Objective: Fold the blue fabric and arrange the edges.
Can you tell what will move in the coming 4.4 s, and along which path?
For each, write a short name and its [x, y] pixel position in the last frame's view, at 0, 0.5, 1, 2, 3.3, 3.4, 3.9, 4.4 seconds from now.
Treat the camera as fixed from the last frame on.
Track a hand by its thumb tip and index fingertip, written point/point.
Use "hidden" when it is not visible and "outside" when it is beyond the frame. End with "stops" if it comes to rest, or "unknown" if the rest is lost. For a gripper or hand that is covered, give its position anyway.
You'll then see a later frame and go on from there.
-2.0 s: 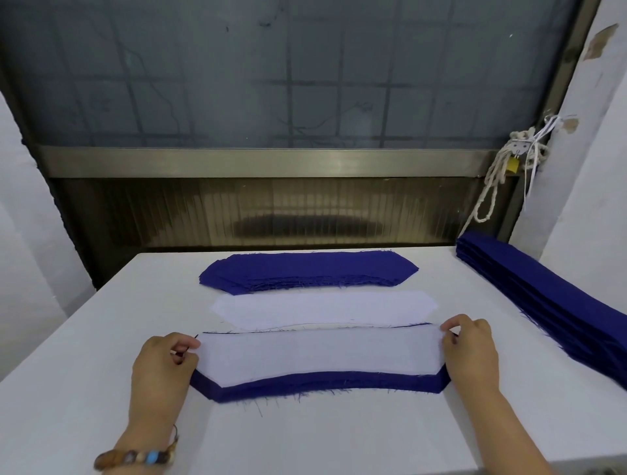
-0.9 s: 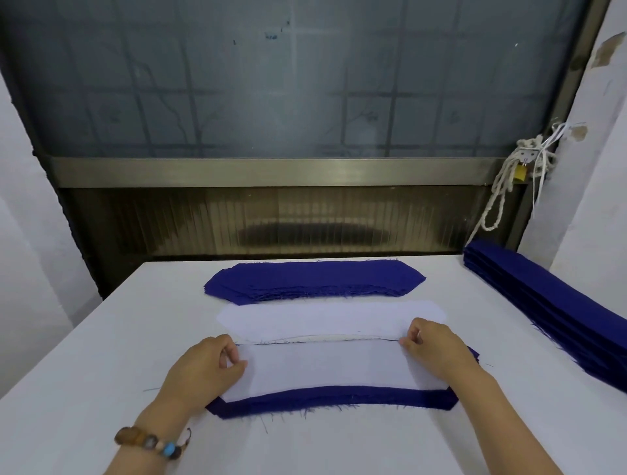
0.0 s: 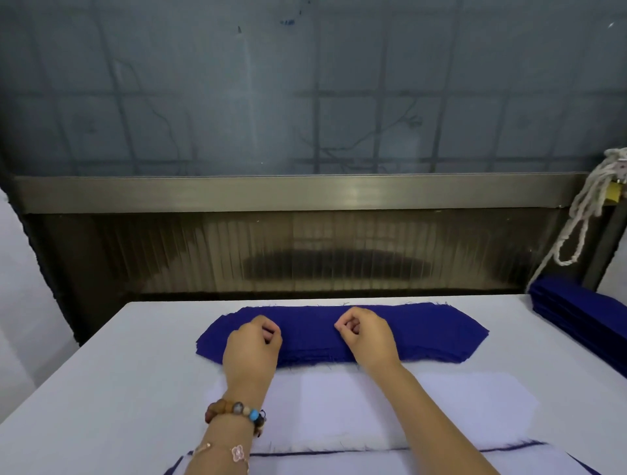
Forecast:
left hand: [272, 328]/[276, 329] [263, 322]/[253, 311] [258, 325]/[233, 309] [246, 322]/[242, 308] [248, 305]/[240, 304] [262, 314]/[251, 305] [234, 317]/[243, 328] [236, 320]/[244, 327]
right hand: [339, 322]/[340, 324] [335, 324]/[337, 311] [336, 324]/[337, 311] [338, 325]/[337, 314] [339, 325]/[337, 315] [339, 326]/[337, 316] [337, 332]/[336, 290] [353, 326]/[361, 303]

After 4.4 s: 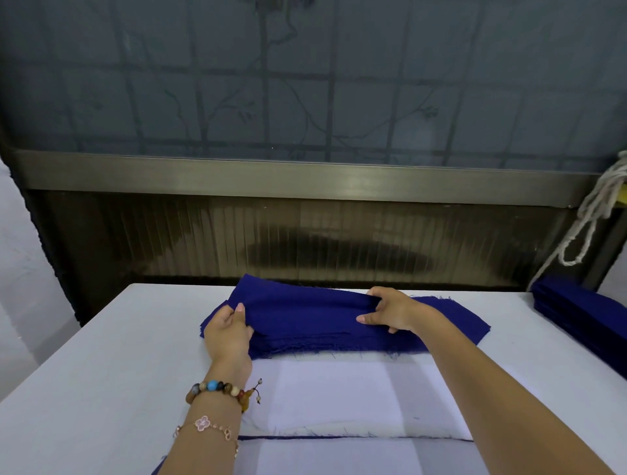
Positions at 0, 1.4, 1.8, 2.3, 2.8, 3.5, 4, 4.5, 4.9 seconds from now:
blue fabric collar piece: [338, 310] [352, 318] [353, 315] [362, 307] [365, 351] [379, 462] outside outside outside
left hand: [241, 306]/[248, 313] [239, 309]/[246, 294] [243, 305]/[241, 297] [240, 293]/[241, 283] [214, 344]/[217, 333] [175, 447]/[193, 427] outside/[191, 447] outside/[187, 445] outside/[188, 452]
right hand: [357, 316]/[365, 294] [462, 307]/[465, 316] [467, 307]/[471, 312] [479, 311]/[478, 317] [503, 344]/[506, 354] [562, 426]/[563, 446] [578, 467]/outside [599, 465]/[589, 472] [575, 464]/outside

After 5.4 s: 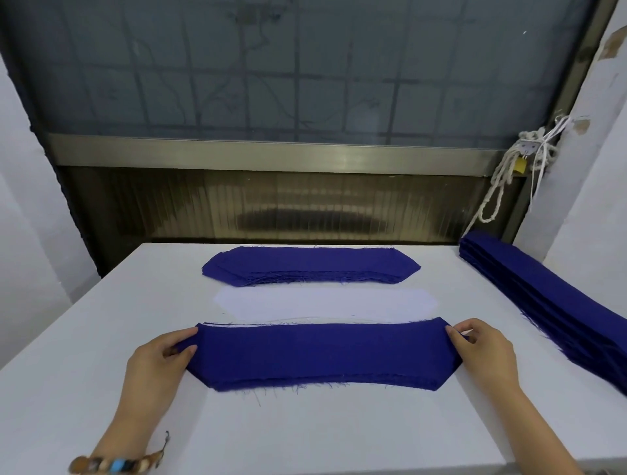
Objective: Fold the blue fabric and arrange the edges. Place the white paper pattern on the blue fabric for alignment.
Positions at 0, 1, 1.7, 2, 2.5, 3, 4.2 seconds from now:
left hand: [189, 348]/[196, 329] [174, 353]/[194, 331] [269, 295]/[270, 320] [274, 294]/[275, 316] [274, 286]/[280, 287] [281, 288]/[279, 278] [278, 284]/[275, 280]
right hand: [450, 327]/[452, 337] [454, 330]/[456, 338] [369, 316]/[369, 319] [356, 300]/[360, 304] [339, 294]/[337, 291] [336, 295]/[334, 285] [334, 296]/[334, 285]

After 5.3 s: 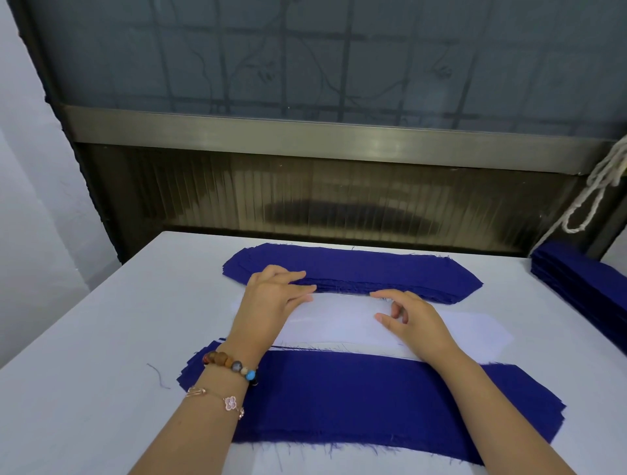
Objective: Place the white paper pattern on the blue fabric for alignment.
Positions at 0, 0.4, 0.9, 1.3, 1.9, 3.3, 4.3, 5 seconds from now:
white paper pattern: [357, 321] [357, 322] [361, 324] [363, 323] [364, 322] [361, 304] [363, 372] [363, 378]
left hand: [308, 295]/[312, 284] [299, 308]/[302, 306] [299, 313]/[302, 309] [297, 312]/[298, 307] [264, 305]/[246, 302] [244, 284]/[243, 284] [220, 348]/[225, 333] [212, 348]/[223, 327]
right hand: [377, 314]/[371, 293] [376, 314]/[371, 292] [397, 312]/[403, 303] [428, 313]/[439, 305] [472, 314]/[494, 316] [483, 297]/[488, 298] [523, 360]/[519, 369] [516, 360]/[521, 371]

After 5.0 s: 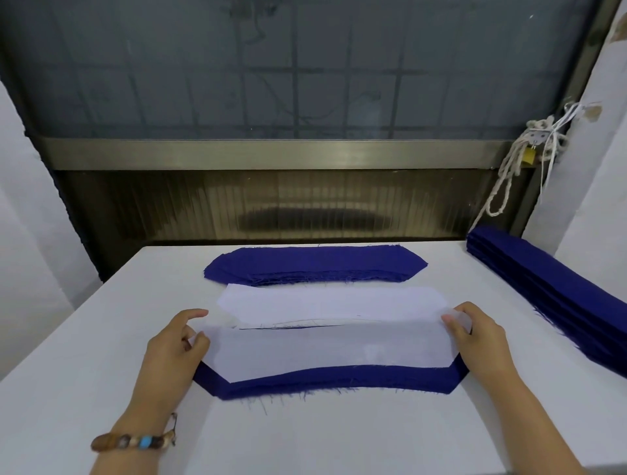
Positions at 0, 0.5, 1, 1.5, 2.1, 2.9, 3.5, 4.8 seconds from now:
white paper pattern: [333, 303] [333, 303] [333, 303] [333, 303] [333, 303] [333, 303] [333, 303] [321, 299]
left hand: [201, 334]/[209, 316] [203, 336]/[211, 323] [204, 339]/[211, 329] [206, 334]/[214, 329] [249, 357]/[235, 349] [255, 326]/[226, 348] [275, 287]/[270, 294] [288, 293]/[283, 285]
right hand: [446, 314]/[450, 322] [446, 322]/[449, 314] [453, 327]/[449, 315] [453, 326]/[450, 316] [412, 337]/[415, 335] [399, 322]/[418, 335] [359, 293]/[359, 294] [335, 293]/[334, 278]

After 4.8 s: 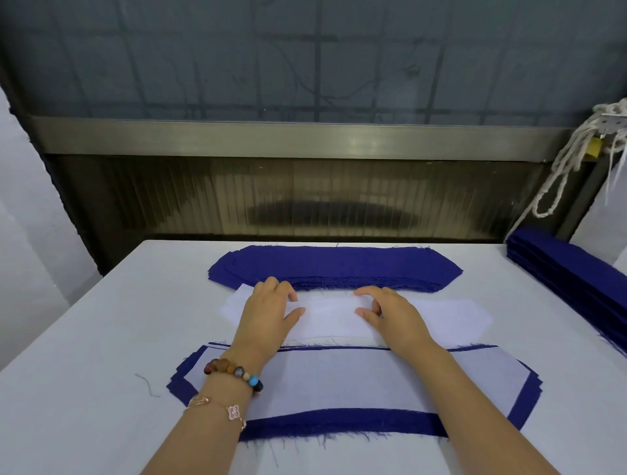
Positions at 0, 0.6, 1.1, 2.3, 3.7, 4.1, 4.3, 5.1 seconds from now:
white paper pattern: [345, 316] [345, 315] [344, 316] [359, 317] [351, 314] [350, 299] [349, 297] [351, 362]
left hand: [303, 301]/[297, 292] [307, 303]/[305, 277] [298, 298]/[292, 301] [289, 304]/[282, 307] [242, 292]/[231, 297] [234, 282]/[236, 290] [231, 279]/[235, 290] [206, 350]/[206, 364]
right hand: [358, 304]/[355, 286] [358, 305]/[359, 290] [360, 304]/[362, 296] [458, 302]/[476, 298] [463, 296]/[477, 302] [467, 288]/[482, 286] [465, 290]/[477, 289] [496, 345]/[502, 350]

